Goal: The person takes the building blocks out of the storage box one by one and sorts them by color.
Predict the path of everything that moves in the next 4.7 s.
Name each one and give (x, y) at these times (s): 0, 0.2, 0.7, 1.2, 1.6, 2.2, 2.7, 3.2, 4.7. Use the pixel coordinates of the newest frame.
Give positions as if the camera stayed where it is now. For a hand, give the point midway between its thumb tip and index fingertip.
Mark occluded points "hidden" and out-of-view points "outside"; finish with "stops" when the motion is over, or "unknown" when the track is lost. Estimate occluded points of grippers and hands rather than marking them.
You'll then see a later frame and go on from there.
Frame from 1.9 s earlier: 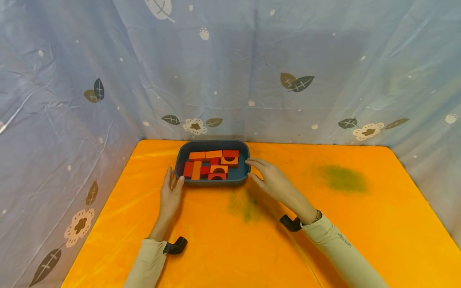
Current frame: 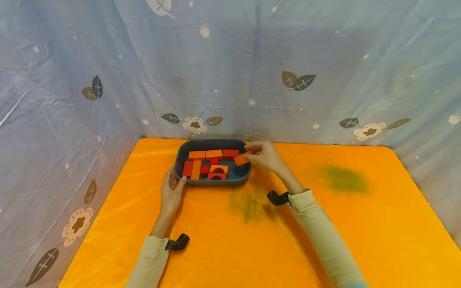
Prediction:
orange arch block: (243, 158) (250, 155) (267, 153) (271, 156) stops
right hand: (246, 153) (256, 149) (274, 147) (278, 151) (280, 152) (281, 151) (268, 145) (245, 150) (222, 168)

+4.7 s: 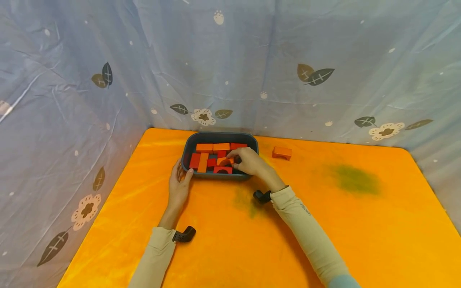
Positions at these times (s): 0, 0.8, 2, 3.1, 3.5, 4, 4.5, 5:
orange arch block: (225, 161) (241, 159) (276, 147) (305, 155) stops
right hand: (230, 163) (243, 154) (285, 141) (315, 150) (317, 153) (317, 153) (318, 152) (292, 145)

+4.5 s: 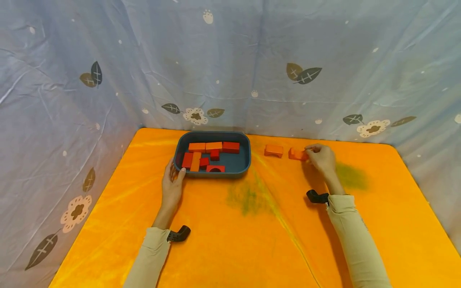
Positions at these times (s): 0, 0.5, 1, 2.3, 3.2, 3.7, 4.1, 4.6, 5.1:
orange rectangular block: (214, 146) (214, 146) (214, 146) (213, 146) (227, 146) (238, 147) (244, 147) (264, 144) (294, 149)
right hand: (308, 149) (283, 143) (242, 140) (215, 145) (229, 142) (242, 141) (248, 142) (270, 137) (303, 144)

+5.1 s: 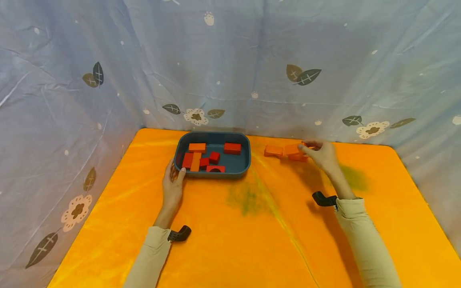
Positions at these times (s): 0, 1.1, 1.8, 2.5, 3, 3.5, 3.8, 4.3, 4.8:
orange rectangular block: (293, 150) (325, 158) stops
right hand: (302, 144) (335, 153) (340, 156) (344, 150) (314, 142) (275, 141) (252, 142) (219, 146) (203, 147)

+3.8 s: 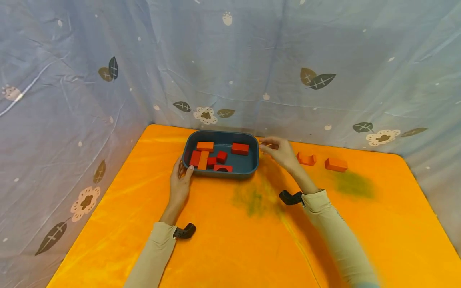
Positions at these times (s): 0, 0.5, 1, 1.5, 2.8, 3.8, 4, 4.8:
orange rectangular block: (205, 146) (205, 146) (205, 146) (205, 146) (250, 140) (293, 144) (299, 150) (342, 155)
right hand: (261, 143) (229, 145) (212, 146) (210, 146) (256, 135) (301, 140) (306, 144) (350, 152)

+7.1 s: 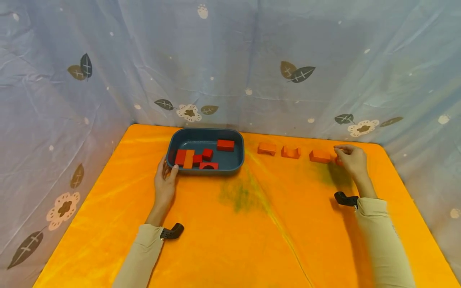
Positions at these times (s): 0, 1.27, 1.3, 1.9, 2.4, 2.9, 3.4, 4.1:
right hand: (338, 148) (213, 139) (211, 140) (189, 155) (192, 157) (191, 157) (197, 155) (199, 153)

